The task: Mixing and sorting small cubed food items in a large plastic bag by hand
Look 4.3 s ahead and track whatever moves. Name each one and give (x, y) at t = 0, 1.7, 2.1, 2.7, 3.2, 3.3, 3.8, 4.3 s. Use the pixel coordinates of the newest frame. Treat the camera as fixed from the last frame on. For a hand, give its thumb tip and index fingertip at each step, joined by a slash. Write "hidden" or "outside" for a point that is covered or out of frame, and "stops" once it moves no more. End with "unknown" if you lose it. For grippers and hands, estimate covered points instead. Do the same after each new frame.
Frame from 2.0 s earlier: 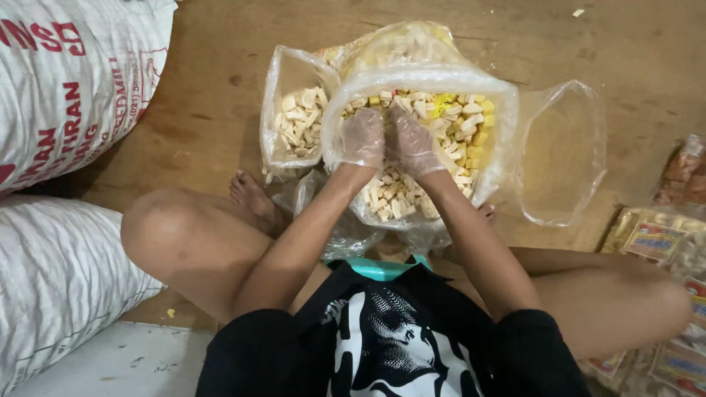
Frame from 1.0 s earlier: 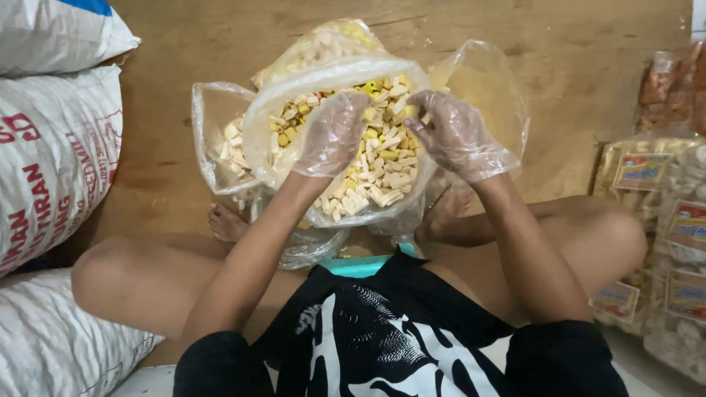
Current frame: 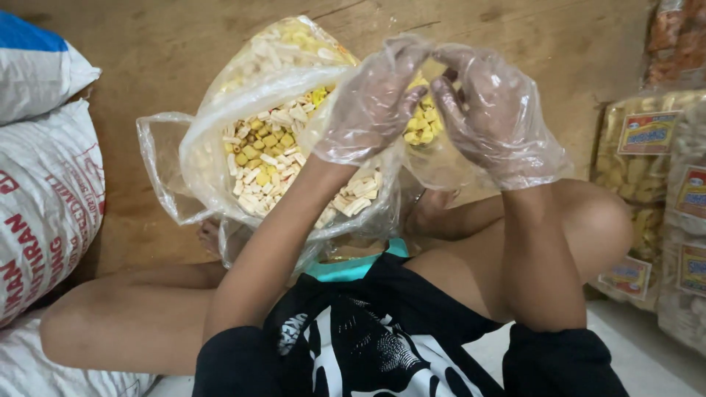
handful of pale food sticks: hidden (273, 157) (192, 169) (129, 187) hidden hidden hidden hidden
left hand: (419, 82)/(430, 42) (279, 163)/(271, 163) (190, 169)/(197, 161) (108, 184)/(128, 185) (134, 172)/(143, 169) (149, 162)/(155, 158) (228, 183)/(225, 195) (275, 188)/(273, 195)
right hand: (442, 78)/(442, 52) (309, 152)/(316, 144) (255, 169)/(252, 160) (116, 182)/(99, 185) (166, 160)/(164, 157) (183, 156)/(187, 154) (302, 167)/(300, 154) (285, 213)/(303, 199)

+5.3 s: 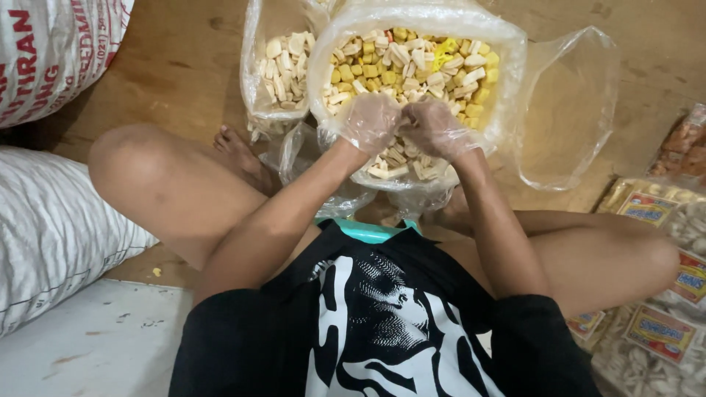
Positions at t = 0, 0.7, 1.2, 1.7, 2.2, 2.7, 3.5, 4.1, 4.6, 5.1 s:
handful of pale food sticks: (402, 117) (390, 57) (286, 48) hidden hidden hidden hidden hidden hidden hidden
handful of yellow food cubes: hidden hidden hidden hidden hidden hidden hidden hidden (396, 81) (405, 63)
left hand: (391, 127)/(391, 135) (362, 67)/(373, 63) (288, 63)/(304, 56) (297, 68)/(316, 61) (363, 68)/(384, 70) (370, 74)/(366, 59) (376, 71)/(375, 73) (379, 85)/(378, 83) (390, 82)/(386, 85) (383, 76)/(376, 65)
right hand: (400, 132)/(400, 120) (400, 57)/(402, 48) (291, 50)/(287, 39) (333, 38)/(328, 22) (404, 89)/(402, 72) (395, 89)/(400, 75) (383, 80)/(387, 66) (394, 94)/(389, 89) (387, 95)/(387, 74) (405, 78)/(403, 52)

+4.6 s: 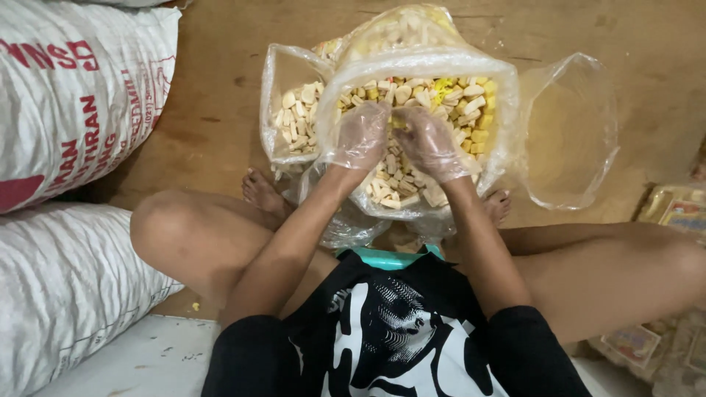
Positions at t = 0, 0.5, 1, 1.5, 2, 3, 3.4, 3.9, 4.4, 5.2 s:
handful of yellow food cubes: (397, 122) (399, 110) (437, 113) (517, 107) (607, 123) hidden hidden hidden hidden hidden
left hand: (390, 125)/(387, 128) (381, 123)/(374, 115) (424, 115)/(429, 88) (498, 112)/(512, 86) (570, 111)/(601, 91) (453, 102)/(463, 90) (376, 113)/(387, 111) (390, 128)/(399, 128) (405, 143)/(396, 135) (447, 121)/(449, 102)
right hand: (391, 134)/(389, 116) (401, 122)/(395, 102) (440, 122)/(447, 96) (520, 115)/(538, 97) (613, 129)/(631, 113) (545, 102)/(534, 92) (467, 107)/(455, 107) (415, 126)/(420, 112) (417, 129)/(422, 114) (464, 116)/(463, 105)

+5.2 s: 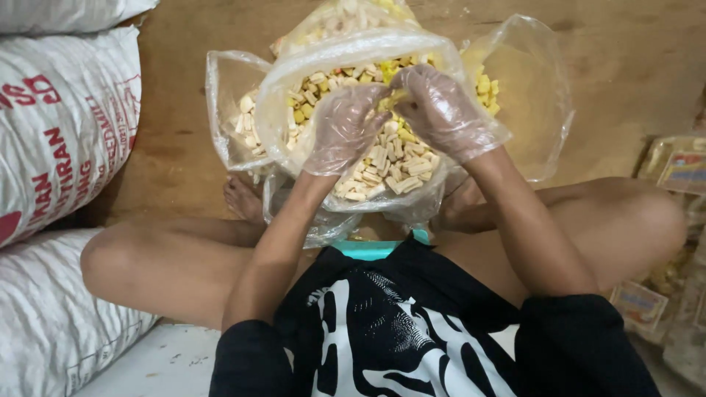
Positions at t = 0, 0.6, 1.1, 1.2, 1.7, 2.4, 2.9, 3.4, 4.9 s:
handful of yellow food cubes: (392, 99) (542, 97) hidden hidden hidden hidden hidden hidden hidden
handful of pale food sticks: hidden hidden hidden hidden hidden hidden (371, 136) (362, 124) (253, 107)
left hand: (388, 107)/(387, 87) (516, 65)/(532, 62) (507, 50)/(536, 31) (478, 61)/(501, 44) (347, 96)/(356, 103) (363, 155)/(360, 153) (369, 151)/(366, 152) (336, 133)/(348, 124) (274, 167)/(266, 147)
right hand: (401, 100)/(396, 89) (534, 108)/(552, 86) (550, 92)/(570, 63) (534, 95)/(554, 67) (423, 128)/(422, 106) (378, 161)/(377, 147) (378, 148)/(376, 139) (362, 123)/(363, 119) (252, 107)/(241, 103)

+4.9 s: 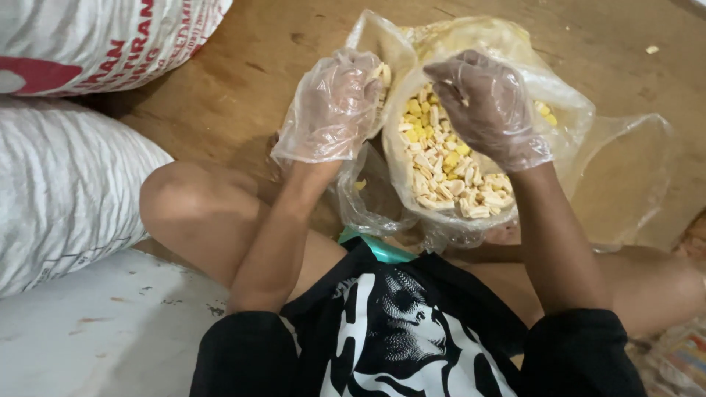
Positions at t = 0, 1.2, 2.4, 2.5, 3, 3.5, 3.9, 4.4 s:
handful of pale food sticks: hidden hidden (496, 148) (496, 146) (487, 131) (430, 78) (380, 68) hidden
left hand: (368, 139)/(367, 117) (472, 218)/(480, 188) (489, 157)/(490, 152) (484, 156)/(486, 148) (464, 150)/(465, 134) (374, 129)/(371, 110) (337, 137)/(332, 116) (384, 127)/(380, 100)
right hand: (439, 78)/(430, 69) (494, 198)/(500, 184) (500, 155)/(494, 150) (508, 144)/(491, 145) (486, 143)/(486, 127) (433, 89)/(428, 67) (387, 54)/(384, 43) (467, 69)/(463, 48)

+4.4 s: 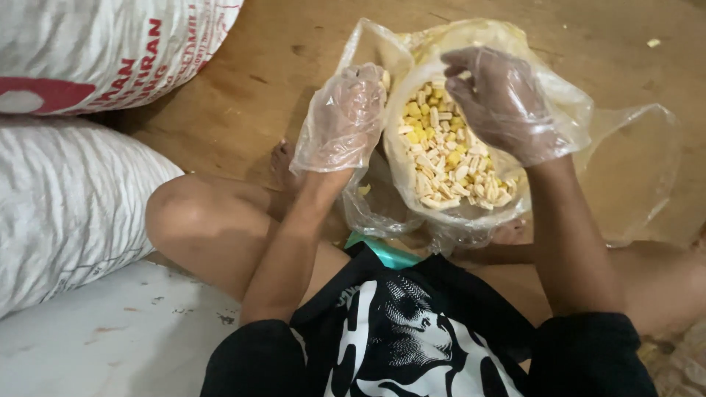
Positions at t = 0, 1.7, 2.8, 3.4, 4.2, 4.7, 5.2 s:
handful of pale food sticks: hidden hidden (471, 161) (468, 160) (455, 123) (377, 77) hidden
left hand: (379, 138)/(373, 112) (457, 184)/(455, 142) (455, 186)/(451, 176) (459, 187)/(452, 179) (386, 167)/(381, 159) (341, 143)/(335, 135) (364, 118)/(357, 109)
right hand: (450, 80)/(446, 61) (487, 180)/(496, 171) (462, 168)/(470, 169) (470, 165)/(469, 158) (486, 134)/(494, 116) (404, 87)/(402, 71) (408, 76)/(405, 63)

